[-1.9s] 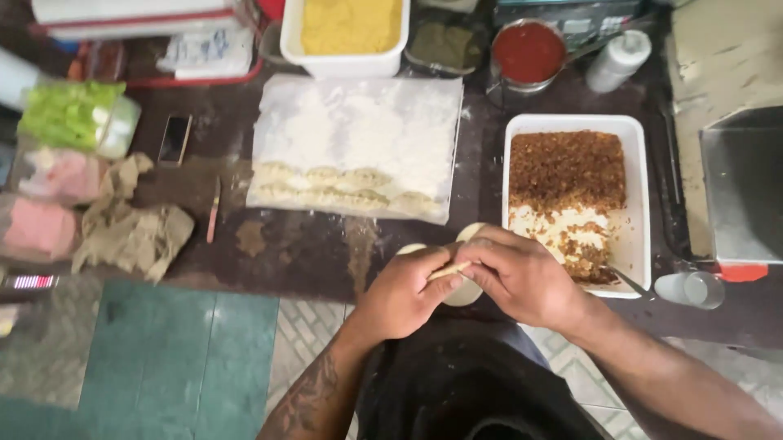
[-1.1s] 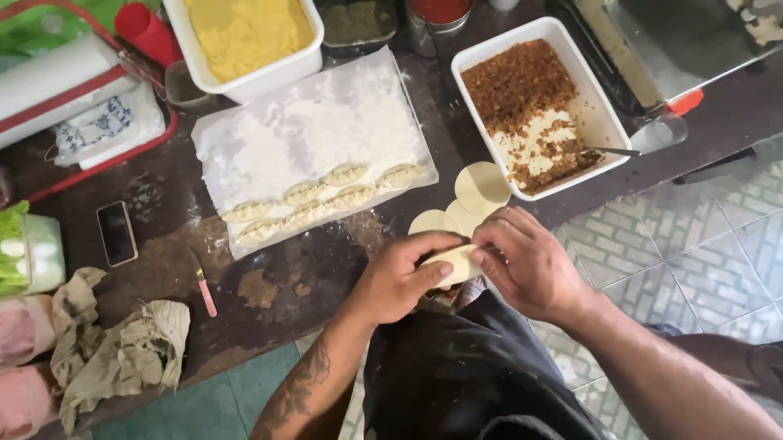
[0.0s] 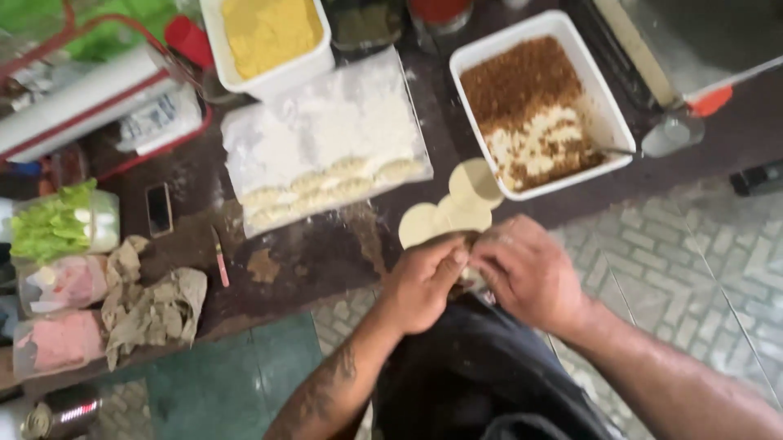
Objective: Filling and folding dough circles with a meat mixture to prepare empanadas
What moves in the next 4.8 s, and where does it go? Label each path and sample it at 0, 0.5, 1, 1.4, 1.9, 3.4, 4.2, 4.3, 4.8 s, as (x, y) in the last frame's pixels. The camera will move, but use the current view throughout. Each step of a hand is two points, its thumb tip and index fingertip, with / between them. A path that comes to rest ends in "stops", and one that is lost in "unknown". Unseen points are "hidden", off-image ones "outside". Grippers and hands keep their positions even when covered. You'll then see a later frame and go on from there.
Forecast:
crimped empanada: (470, 274) (477, 263) (411, 247) (370, 161) (399, 145) (390, 148) stops
empanada dough circle: (423, 227) (423, 227) (423, 227) (423, 227) (423, 227) (437, 209) (457, 235) (459, 235) (471, 197)
metal spoon: (611, 152) (611, 152) (611, 152) (611, 152) (611, 152) (593, 156) (536, 170) (545, 167) (555, 155)
left hand: (469, 247)/(482, 268) (468, 251)/(482, 243) (420, 249)/(424, 246) (370, 168)/(381, 157) (398, 156)/(395, 153) (413, 177)/(438, 147) (419, 218)/(454, 182) (421, 216)/(457, 182) (441, 182)/(470, 159)
right hand: (474, 268)/(474, 258) (482, 258)/(483, 244) (421, 243)/(432, 234) (406, 176)/(405, 160) (410, 159)/(413, 155) (598, 154)/(610, 159) (547, 170)/(556, 178) (556, 167)/(564, 176) (567, 155)/(560, 159)

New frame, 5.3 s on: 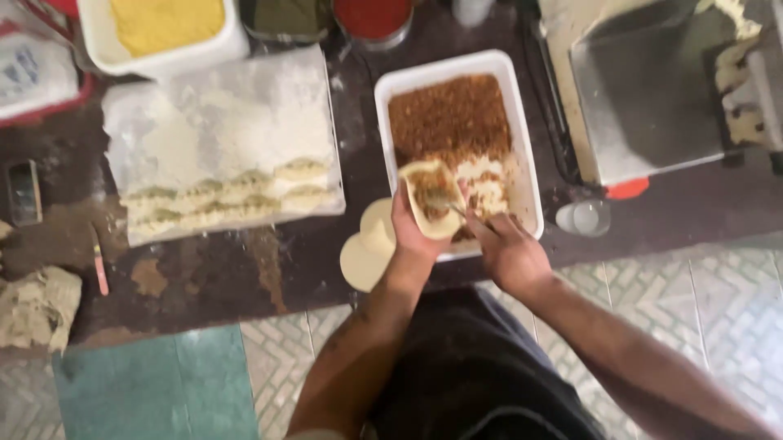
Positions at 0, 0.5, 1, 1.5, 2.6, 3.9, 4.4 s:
empanada dough circle: (432, 198) (413, 209) (402, 213) (369, 235) (237, 350) outside outside
metal spoon: (450, 205) (429, 203) (447, 200) (510, 230) stops
left hand: (402, 182)/(433, 166) (375, 187)/(415, 168) (363, 194)/(403, 174) (323, 237)/(360, 216) (225, 396)/(223, 336) unknown
right hand: (480, 240)/(469, 226) (469, 233)/(459, 217) (477, 244)/(462, 217) (434, 294)/(445, 276) outside outside outside

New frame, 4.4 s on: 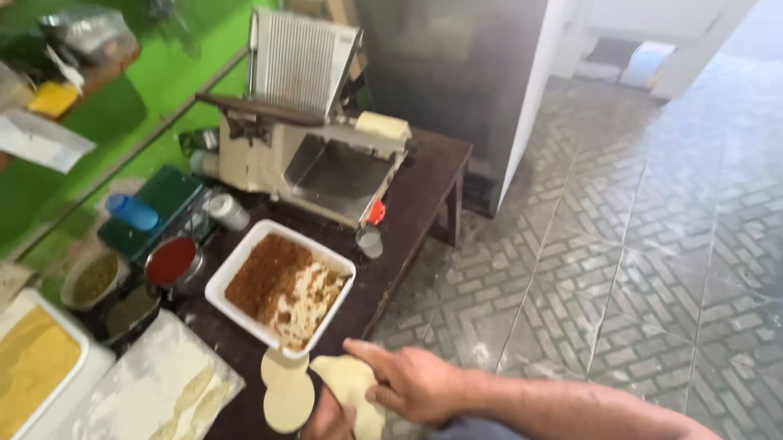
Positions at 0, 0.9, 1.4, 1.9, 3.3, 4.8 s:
empanada dough circle: (351, 390) outside outside outside outside outside
right hand: (371, 398)/(348, 348) outside outside outside outside outside

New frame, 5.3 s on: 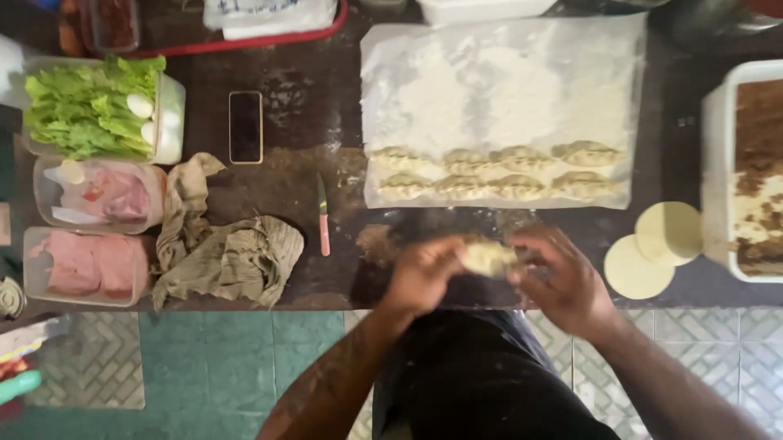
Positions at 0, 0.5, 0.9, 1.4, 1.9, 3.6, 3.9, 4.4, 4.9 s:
empanada dough circle: (488, 258) (399, 129) (408, 134) stops
empanada dough circle: (669, 233) (669, 233) (669, 233) (669, 233) (663, 233) outside outside outside outside
white tub of meat filling: (752, 171) (752, 171) (752, 171) (752, 171) outside outside stops
left hand: (467, 249)/(478, 248) (389, 144)/(391, 132) (396, 141)/(399, 132) (438, 229)/(430, 209) (492, 321)/(485, 298) outside outside outside (749, 316)/(771, 286)
right hand: (506, 273)/(509, 244) (411, 136)/(415, 133) (469, 213)/(472, 209) (636, 251)/(664, 261) (680, 243)/(690, 251) outside outside outside outside

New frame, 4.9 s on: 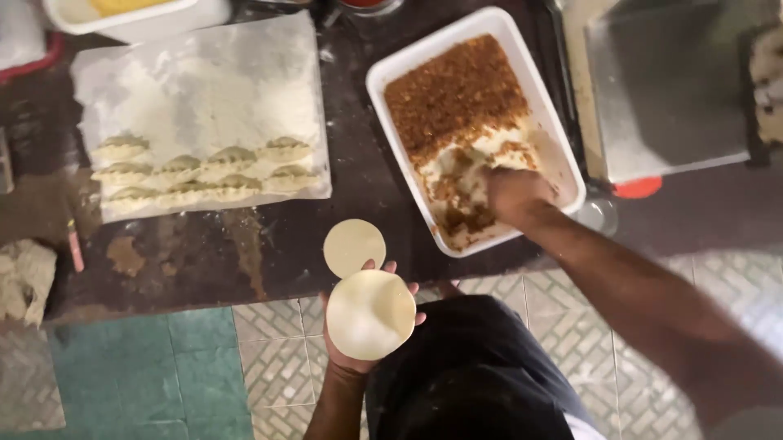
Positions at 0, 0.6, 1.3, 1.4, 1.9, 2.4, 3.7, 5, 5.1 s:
empanada dough circle: (369, 314) (369, 297) (408, 253) (409, 250) (432, 215) (408, 223) (451, 204) (421, 183) (429, 187)
metal spoon: (481, 182) (480, 202) (469, 219) (458, 218) (458, 203) (481, 176) (466, 209) (479, 210) (477, 217)
left hand: (323, 290)/(371, 258) (320, 268)/(375, 242) (367, 231)/(414, 211) (365, 228)/(415, 209) (385, 198)/(429, 174) (368, 205)/(417, 187) (411, 177)/(450, 156) (377, 167)/(418, 142) (382, 168)/(423, 145)
right hand: (492, 192)/(478, 173) (490, 202)/(494, 205) (481, 223)/(489, 231) (470, 228)/(476, 232) (486, 231)/(471, 219) (495, 200)/(485, 189) (500, 237)/(489, 221) (515, 253)/(498, 234) (510, 252)/(496, 236)

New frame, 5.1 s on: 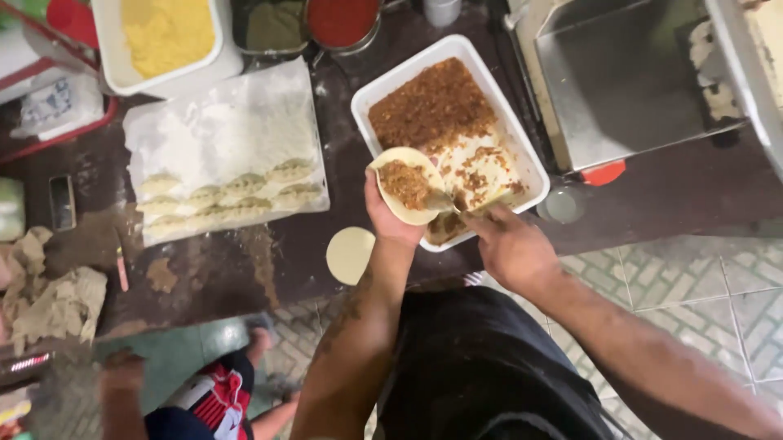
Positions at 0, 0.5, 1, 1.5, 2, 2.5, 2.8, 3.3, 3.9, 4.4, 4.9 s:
empanada dough circle: (407, 185) (399, 179) (385, 203) (266, 355) (234, 434) outside outside outside (283, 438) (242, 408) (213, 424)
metal spoon: (450, 207) (511, 201) (477, 214) (439, 229) stops
left hand: (366, 171)/(402, 150) (358, 169)/(394, 152) (407, 211)/(370, 183) (289, 371)/(275, 316) (246, 436)/(251, 389) outside/(250, 384) outside outside outside/(310, 396) outside/(249, 385) outside/(225, 415)
right hand: (480, 235)/(467, 222) (536, 211)/(531, 203) (430, 238)/(437, 232) (287, 422)/(328, 397) outside outside outside outside outside/(273, 383) outside/(271, 397) outside

